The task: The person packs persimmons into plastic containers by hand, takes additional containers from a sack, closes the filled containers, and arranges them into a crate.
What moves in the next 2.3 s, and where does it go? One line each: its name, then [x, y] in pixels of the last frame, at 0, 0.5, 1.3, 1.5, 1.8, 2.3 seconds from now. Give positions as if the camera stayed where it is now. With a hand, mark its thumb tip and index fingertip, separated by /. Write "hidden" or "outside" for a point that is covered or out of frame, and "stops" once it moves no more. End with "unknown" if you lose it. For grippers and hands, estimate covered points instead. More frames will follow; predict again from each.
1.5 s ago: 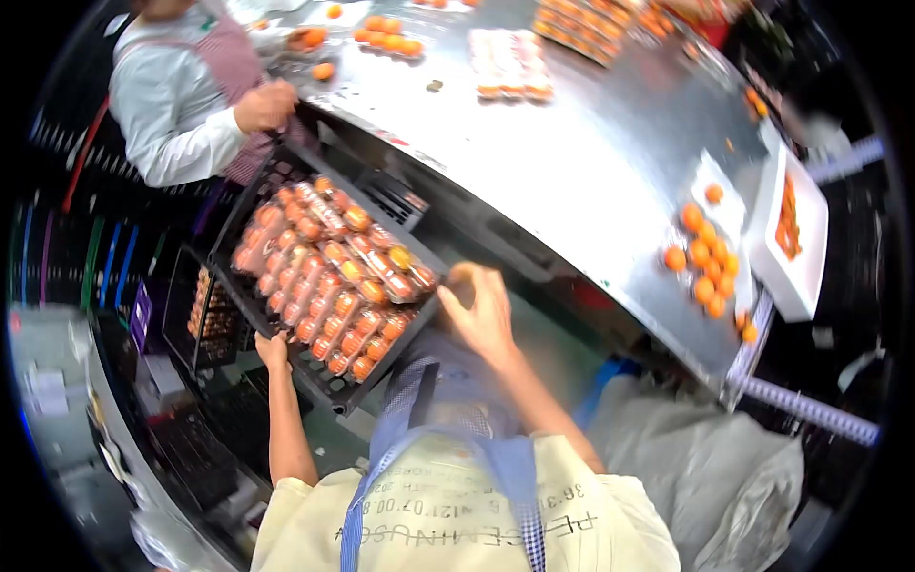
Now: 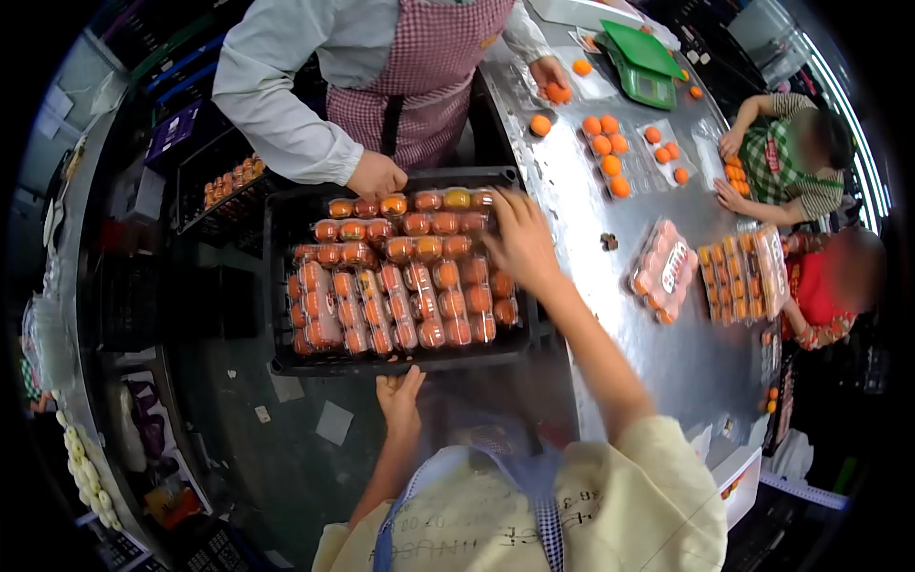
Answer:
black crate of packed persimmons: [400, 275] [400, 265] [422, 258] stops
clear plastic container of persimmons: [317, 305] [317, 305] [317, 305] [338, 287] [339, 300] [305, 330]
left hand: [414, 370]/[397, 357] [248, 323]/[243, 326] [297, 322]/[278, 319] [349, 310]/[319, 303] [348, 313]/[318, 311] [273, 366]/[245, 354]
right hand: [489, 231]/[498, 191] [506, 340]/[491, 367] [546, 329]/[536, 344] [570, 343]/[558, 347] [560, 365]/[554, 368] [551, 372]/[551, 370]

